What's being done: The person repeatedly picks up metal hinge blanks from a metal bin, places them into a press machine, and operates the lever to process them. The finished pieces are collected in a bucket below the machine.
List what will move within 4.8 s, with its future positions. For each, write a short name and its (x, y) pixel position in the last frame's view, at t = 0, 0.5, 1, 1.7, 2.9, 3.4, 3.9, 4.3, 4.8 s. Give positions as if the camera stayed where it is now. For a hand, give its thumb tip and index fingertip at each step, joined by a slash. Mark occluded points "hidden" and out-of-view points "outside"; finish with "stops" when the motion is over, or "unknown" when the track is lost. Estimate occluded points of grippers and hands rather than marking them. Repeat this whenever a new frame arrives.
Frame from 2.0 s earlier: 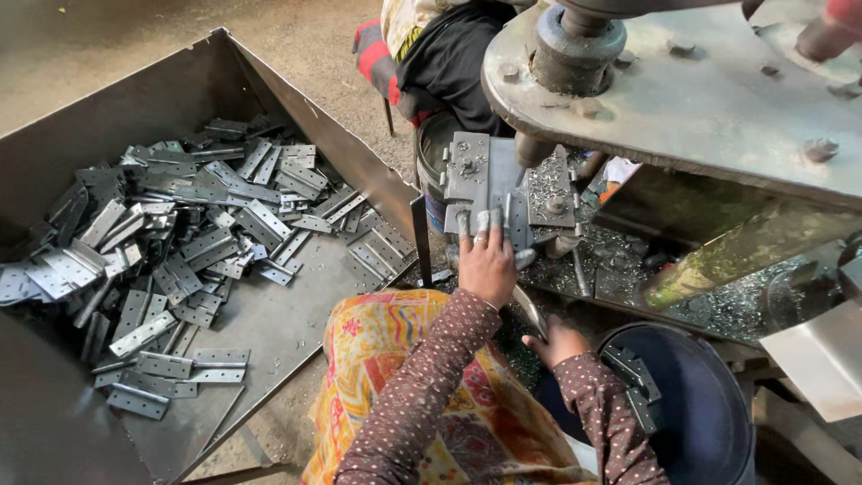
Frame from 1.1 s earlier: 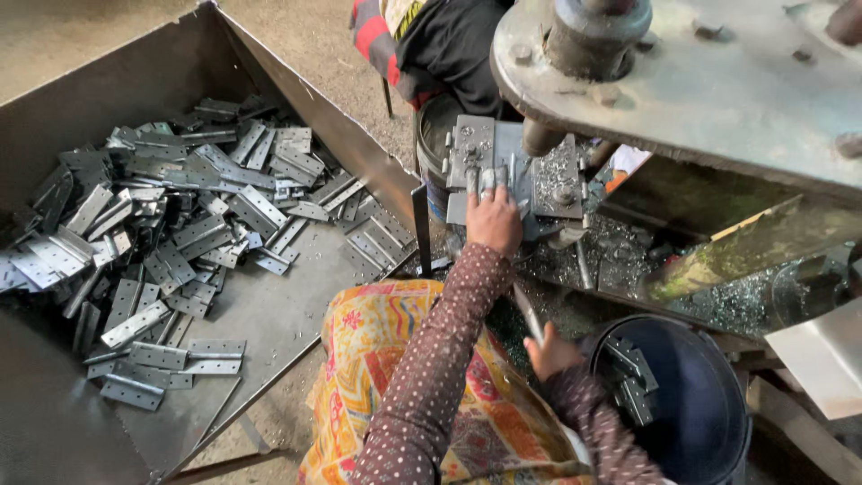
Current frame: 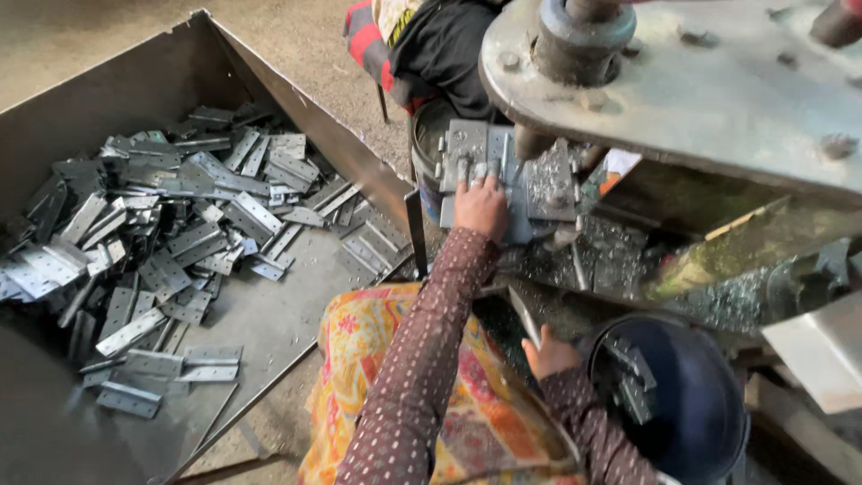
steel hinge: (501, 156) (500, 153) (508, 223) (480, 210) (496, 183) (501, 194) (503, 201) (501, 183) (500, 178)
left hand: (496, 200)/(495, 195) (499, 196)/(497, 193) (516, 257)/(508, 251) (497, 227)/(488, 208) (500, 214)/(494, 199) (501, 220)/(498, 206) (506, 244)/(498, 225) (503, 216)/(498, 205) (500, 221)/(498, 213)
right hand: (524, 340)/(546, 324) (522, 340)/(539, 333) (541, 307)/(563, 297) (552, 299)/(574, 290) (518, 332)/(543, 318) (520, 339)/(535, 330) (524, 331)/(551, 321) (525, 337)/(547, 331) (522, 340)/(540, 329)

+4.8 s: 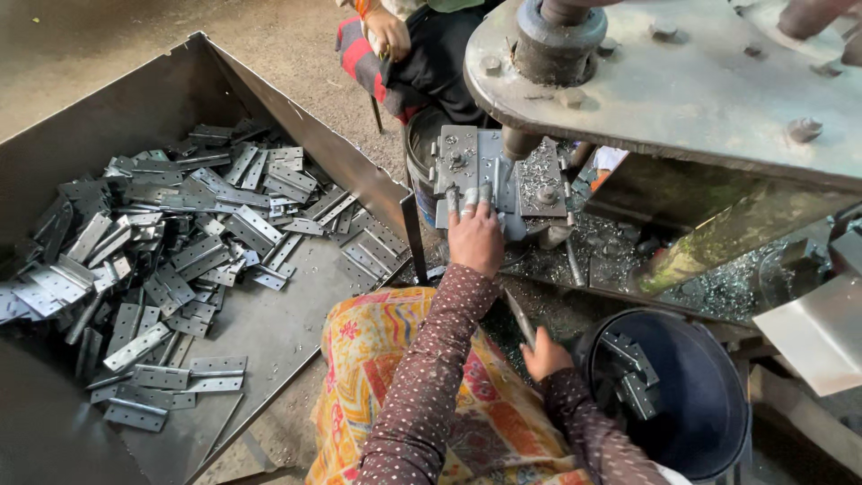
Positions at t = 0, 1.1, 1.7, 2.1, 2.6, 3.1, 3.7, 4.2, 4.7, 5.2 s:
metal press lever: (517, 310) (518, 309) (534, 291) (537, 292) (532, 298) (527, 304) (531, 308) (525, 311) (524, 312) (523, 302)
steel hinge: (493, 182) (492, 153) hidden hidden hidden hidden hidden hidden hidden hidden
steel hinge: (215, 375) (215, 375) (215, 375) (220, 380) (261, 305) (495, 232) (503, 223) (498, 197) (500, 187) (491, 165)
left hand: (495, 224)/(493, 216) (491, 195)/(491, 194) (439, 225)/(434, 199) (250, 373)/(200, 360) (267, 331)/(270, 312) (503, 257)/(507, 237) (504, 249)/(499, 228) (500, 236)/(497, 226) (501, 228)/(497, 220) (495, 211)/(491, 200)
right hand: (522, 342)/(540, 330) (522, 338)/(538, 332) (543, 329)/(570, 324) (548, 330)/(573, 331) (540, 334)/(560, 328) (529, 336)/(554, 325) (530, 341)/(554, 328) (524, 351)/(544, 338) (525, 350)/(545, 337) (528, 348)/(550, 329)

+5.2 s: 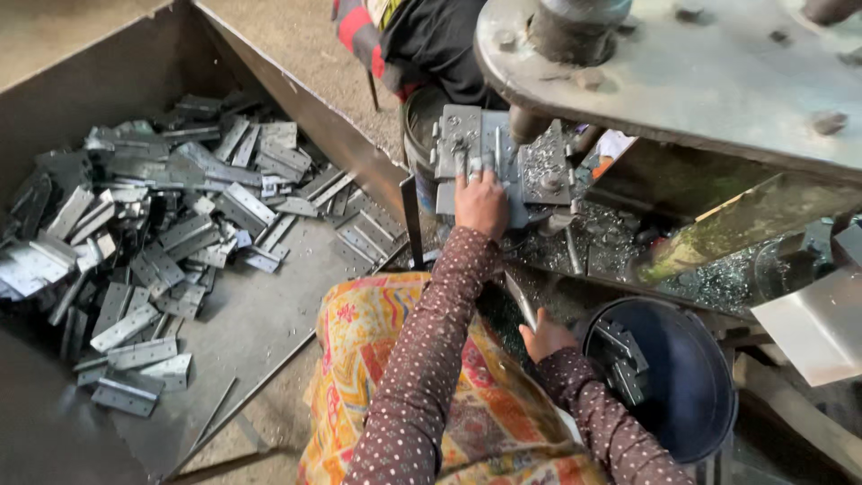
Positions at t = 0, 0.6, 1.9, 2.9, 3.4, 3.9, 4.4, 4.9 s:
metal press lever: (517, 292) (514, 307) (526, 291) (528, 294) (515, 309) stops
steel hinge: (494, 152) (496, 171) (513, 212) (503, 214) (502, 192) (498, 178) (500, 164) (504, 151)
left hand: (496, 199)/(493, 188) (494, 207)/(492, 197) (502, 252)/(500, 244) (502, 245)/(491, 210) (498, 221)/(493, 195) (497, 204)/(493, 185) (497, 203)/(494, 192) (501, 198)/(498, 195)
right hand: (521, 337)/(542, 321) (519, 341)/(540, 328) (536, 308)/(554, 290) (544, 308)/(562, 293) (516, 338)/(535, 328) stops

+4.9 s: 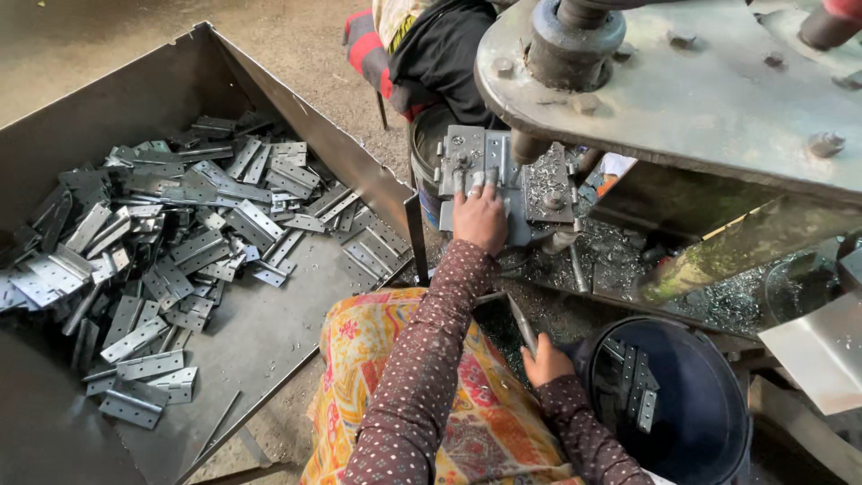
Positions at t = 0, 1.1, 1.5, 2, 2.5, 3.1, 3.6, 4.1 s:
metal press lever: (519, 317) (546, 304) (542, 299) (542, 297) (535, 291) (530, 306) stops
steel hinge: (133, 404) (84, 420) (160, 393) (198, 378) (233, 334) (390, 235) (501, 245) (516, 218)
folded steel hinge: (149, 365) (234, 343) (251, 338) (304, 319) stops
flat open steel hinge: (172, 385) (181, 384) (183, 384) (197, 382) stops
left hand: (500, 206)/(497, 203) (170, 360)/(118, 374) (244, 358)/(202, 345) (253, 366)/(227, 340) (250, 342)/(250, 334) (389, 249)/(381, 214) (485, 249)/(472, 220) (510, 243)/(504, 218)
right hand: (522, 344)/(540, 338) (536, 339)/(559, 338) (538, 337)/(562, 337) (549, 334)/(571, 337) (544, 332)/(564, 329) (532, 341)/(555, 338) (531, 342)/(557, 334) (533, 340)/(561, 334)

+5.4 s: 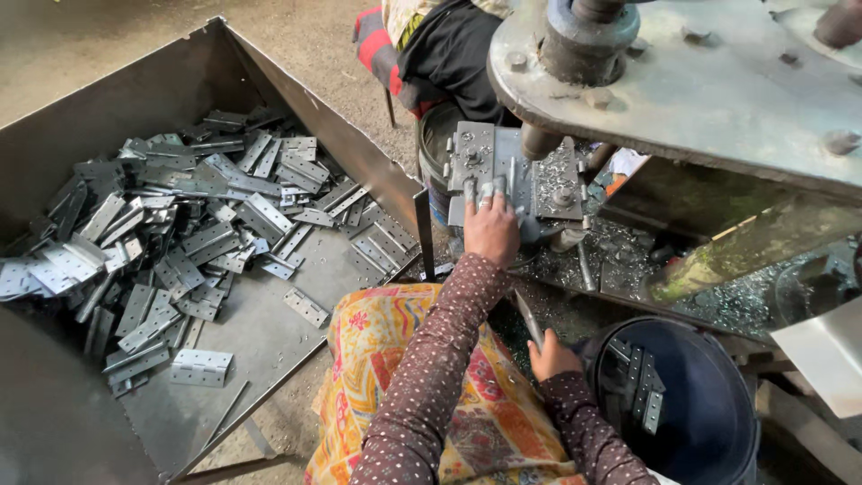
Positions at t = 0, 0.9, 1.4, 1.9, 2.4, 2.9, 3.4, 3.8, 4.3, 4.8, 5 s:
metal press lever: (525, 311) (525, 307) (530, 295) (528, 292) (529, 293) (528, 296) (528, 299) (523, 310) (526, 312) (530, 312) (530, 300)
steel hinge: (509, 181) (510, 150) (518, 221) (497, 216) (493, 204) (510, 198) (509, 194) (504, 203) (507, 199) (511, 189) (508, 162)
left hand: (511, 211)/(506, 195) (505, 193)/(504, 188) (515, 253)/(508, 241) (500, 227)/(489, 217) (487, 222)/(482, 199) (509, 222)/(504, 201) (511, 217)/(502, 195) (507, 222)/(500, 206) (506, 228)/(504, 212) (507, 230)/(506, 214) (506, 210)/(504, 199)

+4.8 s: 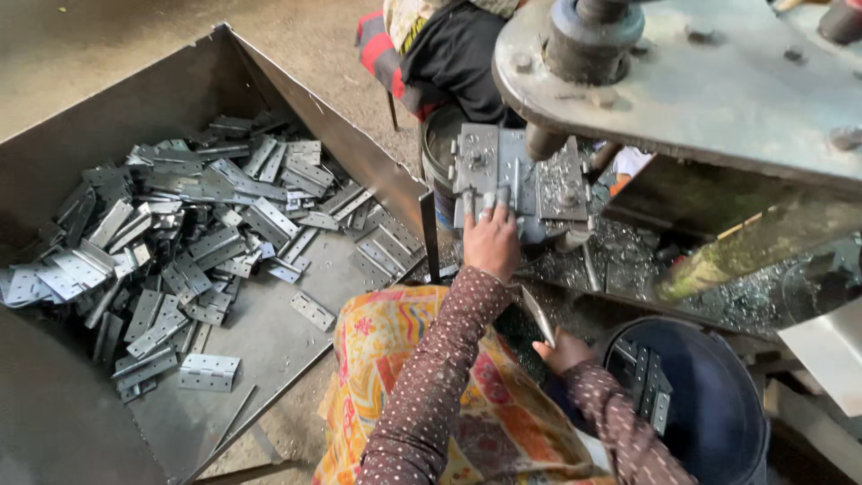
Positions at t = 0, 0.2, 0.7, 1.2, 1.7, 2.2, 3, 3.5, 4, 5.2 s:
metal press lever: (533, 309) (533, 296) (530, 295) (549, 293) (546, 294) (545, 294) (537, 296) (531, 299) (536, 300) (531, 308)
steel hinge: (513, 185) (510, 158) (505, 146) (515, 149) (515, 149) (515, 149) (515, 149) (515, 149) (515, 149) hidden
folded steel hinge: (312, 311) (312, 311) (312, 311) (312, 311) (322, 277) (315, 237) (516, 210) (512, 195) (511, 189) (515, 149)
left hand: (510, 226)/(509, 210) (508, 206)/(506, 196) (505, 199)/(503, 190) (400, 217)/(396, 208) (324, 288)/(310, 276) (333, 256)/(339, 239) (523, 233)/(513, 209) (513, 223)/(510, 200) (511, 222)/(509, 204) (514, 191)/(512, 187)
right hand: (534, 338)/(553, 336) (536, 334)/(557, 330) (532, 333)/(556, 324) (549, 334)/(572, 338) (550, 334)/(569, 338) (548, 333)/(569, 333) (538, 331)/(564, 325) (537, 339)/(558, 332) (540, 335)/(562, 331) (536, 337)/(557, 336)

